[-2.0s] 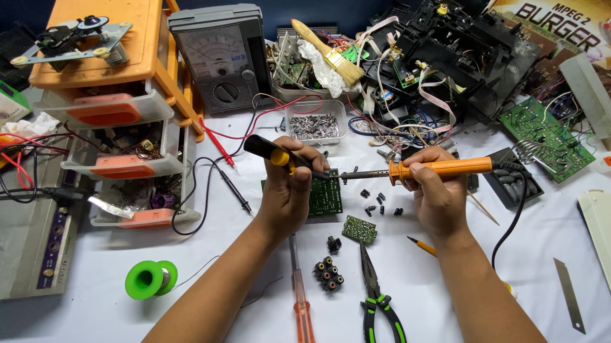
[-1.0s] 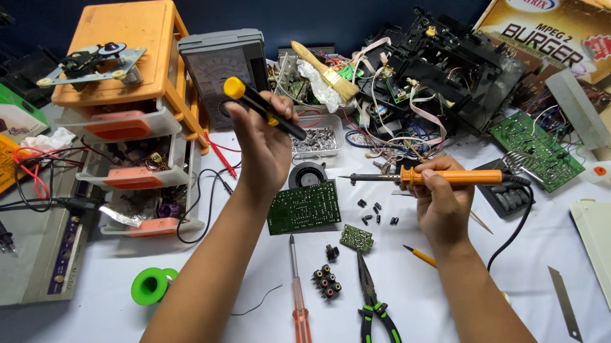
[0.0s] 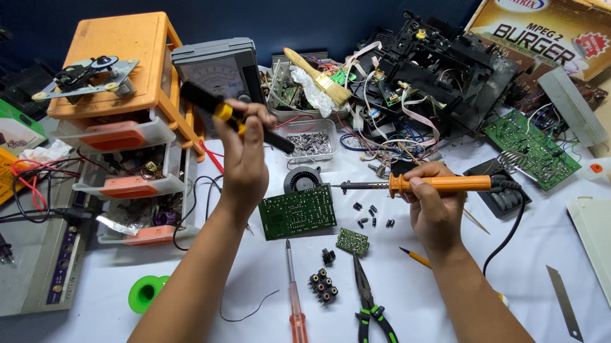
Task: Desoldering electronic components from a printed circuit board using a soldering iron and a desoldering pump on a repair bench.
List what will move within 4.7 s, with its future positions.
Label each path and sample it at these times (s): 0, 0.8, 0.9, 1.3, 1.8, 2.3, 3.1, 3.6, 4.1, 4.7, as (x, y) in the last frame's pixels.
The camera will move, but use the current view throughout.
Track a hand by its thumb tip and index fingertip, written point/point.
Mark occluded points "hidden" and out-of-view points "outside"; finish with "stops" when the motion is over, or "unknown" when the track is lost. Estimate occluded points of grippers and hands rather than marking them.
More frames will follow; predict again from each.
black and yellow desoldering pump: (237, 118) (261, 183) (260, 183) (259, 182) (260, 182) (260, 182) (252, 169) (255, 168) stops
orange soldering iron: (414, 185) (401, 191) (400, 191) (397, 192) (401, 190) (399, 189) (397, 179) stops
left hand: (252, 122)/(251, 109) (279, 197)/(280, 180) (279, 197)/(280, 180) (278, 196)/(281, 178) (279, 195)/(281, 177) (280, 195)/(281, 176) (269, 180)/(272, 162) (268, 178)/(272, 160) (271, 179)/(273, 159) (274, 178)/(278, 160)
right hand: (413, 182)/(410, 181) (402, 187)/(400, 188) (401, 187)/(399, 188) (398, 186)/(397, 187) (401, 186)/(400, 185) (400, 184)/(398, 183) (401, 176)/(396, 176) stops

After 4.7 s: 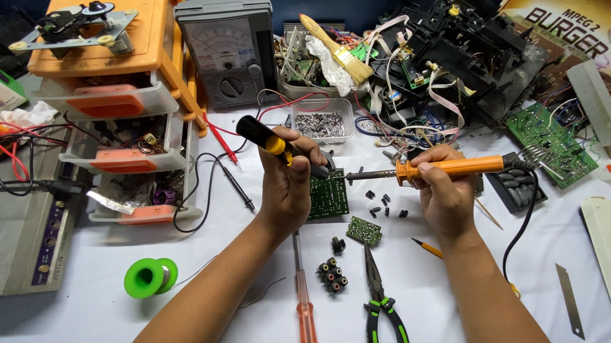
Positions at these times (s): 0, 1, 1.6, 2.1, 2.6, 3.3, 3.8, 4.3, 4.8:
black and yellow desoldering pump: (281, 149) (294, 157) (266, 140) (273, 95) (272, 101) (267, 147) (284, 163) (274, 186) (250, 251)
orange soldering iron: (421, 171) (421, 171) (443, 169) (446, 170) (445, 171) (432, 178) (429, 178) (444, 174) (450, 176)
left hand: (298, 161)/(301, 140) (309, 172)/(311, 151) (280, 151)/(276, 119) (205, 93)/(278, 98) (253, 94)/(278, 106) (279, 158)/(278, 135) (298, 170)/(299, 151) (282, 208)/(281, 177) (272, 258)/(266, 232)
right hand: (425, 166)/(420, 165) (424, 167)/(420, 166) (446, 165)/(445, 163) (448, 167)/(446, 166) (446, 167)/(443, 167) (434, 174)/(431, 174) (430, 174)/(426, 174) (448, 167)/(441, 167) (453, 169)/(446, 168)

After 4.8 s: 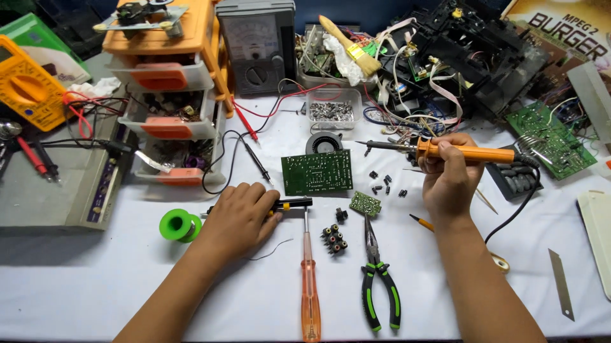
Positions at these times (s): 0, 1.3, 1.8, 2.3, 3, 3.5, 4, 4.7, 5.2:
black and yellow desoldering pump: (263, 207) (248, 192) (248, 192) (248, 192) (248, 192) (248, 192) (248, 192) (273, 174) (267, 172)
orange soldering iron: (439, 151) (470, 149) (466, 149) (466, 149) (463, 151) (452, 149) (448, 150) (446, 148) (440, 150)
green and brown circuit board: (317, 172) (329, 189) (328, 190) (330, 190) (323, 184) (313, 168) (320, 152) (310, 153) (310, 153)
left hand: (281, 217)/(277, 197) (346, 224)/(318, 168) (343, 227)/(315, 177) (341, 200)/(323, 180) (329, 208)/(324, 156) (312, 191)/(314, 142) (323, 172)/(327, 135) (287, 192)/(284, 174) (278, 191)/(279, 173)
right hand: (441, 144)/(436, 144) (475, 146)/(472, 145) (472, 147)/(470, 145) (471, 147)/(469, 146) (467, 149)/(462, 145) (457, 147)/(452, 145) (456, 148)/(450, 145) (453, 147)/(446, 145) (446, 147)/(441, 144)

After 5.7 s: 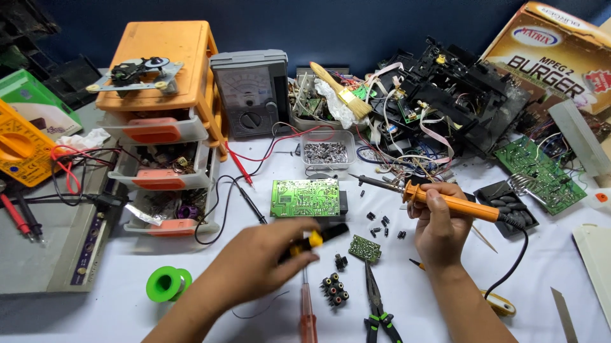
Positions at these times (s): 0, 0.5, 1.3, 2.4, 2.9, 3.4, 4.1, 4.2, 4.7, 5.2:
black and yellow desoldering pump: (301, 244) (286, 260) stops
orange soldering iron: (427, 196) (398, 141) (375, 106) (380, 107) (381, 106) (484, 87) outside outside outside (533, 221)
green and brown circuit board: (305, 198) (305, 198) (314, 194) (317, 196) (316, 196) (317, 205) (289, 226) (289, 226) (283, 223) (292, 232)
left hand: (312, 257)/(316, 230) (310, 259)/(307, 228) (322, 216)/(316, 172) (321, 218)/(319, 174) (321, 222)/(318, 174) (321, 229)/(318, 179) (297, 242)/(290, 209) (297, 242)/(291, 209) (293, 232)/(291, 210) (297, 233)/(294, 229)
right hand: (431, 194)/(425, 190) (438, 193)/(433, 190) (442, 193)/(435, 191) (443, 194)/(437, 192) (445, 194)/(438, 191) (539, 186)/(533, 183) outside outside (610, 191)/(608, 198) (551, 261)/(570, 253)

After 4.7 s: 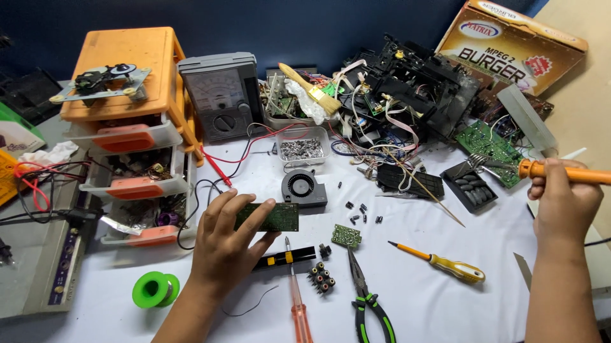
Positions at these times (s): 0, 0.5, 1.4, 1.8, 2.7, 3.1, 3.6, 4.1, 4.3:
orange soldering iron: (542, 171) (489, 175) stops
green and brown circuit board: (264, 217) (273, 225) (293, 224) (286, 197) (207, 218) (209, 220) (219, 221) (229, 220) (223, 217)
yellow screwdriver with orange shaft: (436, 260) (436, 260) (358, 213) (344, 193) (319, 229) (318, 228) (316, 225) (319, 230) (314, 231)
left hand: (275, 225)/(271, 203) (278, 225)/(276, 220) (288, 225)/(302, 220) (305, 232)/(249, 180) (234, 218)/(166, 189) (241, 219)/(163, 192) (254, 219)/(180, 190) (263, 222)/(192, 187) (258, 214)/(185, 187)
right hand: (550, 160)/(549, 167) (509, 227)/(524, 219) (341, 240)/(341, 209) (329, 206)/(331, 205) (315, 240)/(306, 218) (315, 238)/(304, 221) (317, 234)/(304, 219) (314, 239)/(302, 223) (309, 237)/(300, 220)

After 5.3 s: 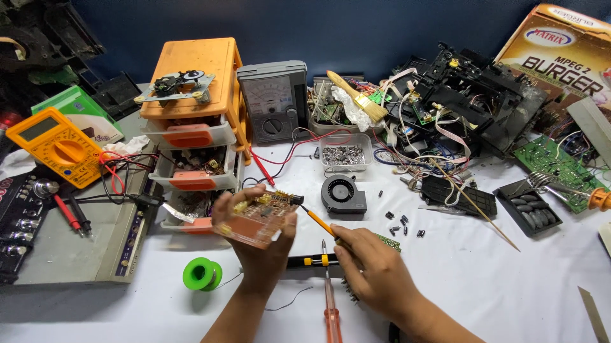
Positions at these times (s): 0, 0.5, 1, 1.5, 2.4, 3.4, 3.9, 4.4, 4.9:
green and brown circuit board: (259, 216) (264, 204) (273, 205) (271, 205) (275, 203) (272, 204) (266, 206) (263, 212) (258, 219)
yellow screwdriver with orange shaft: (341, 239) (364, 245) (359, 248) (357, 248) (359, 248) (359, 248) (359, 244) (362, 246) (351, 240)
left hand: (288, 215)/(241, 195) (270, 208)/(238, 171) (279, 210)/(255, 172) (280, 210)/(254, 171) (283, 209)/(263, 173) (280, 210)/(255, 172) (277, 214)/(242, 177) (290, 227)/(239, 181) (293, 230)/(236, 194)
right hand: (339, 249)/(333, 228) (360, 254)/(351, 240) (358, 258)/(346, 246) (355, 257)/(342, 244) (357, 256)/(342, 243) (356, 255)/(341, 242) (355, 252)/(342, 236) (361, 254)/(346, 242) (348, 250)/(337, 230)

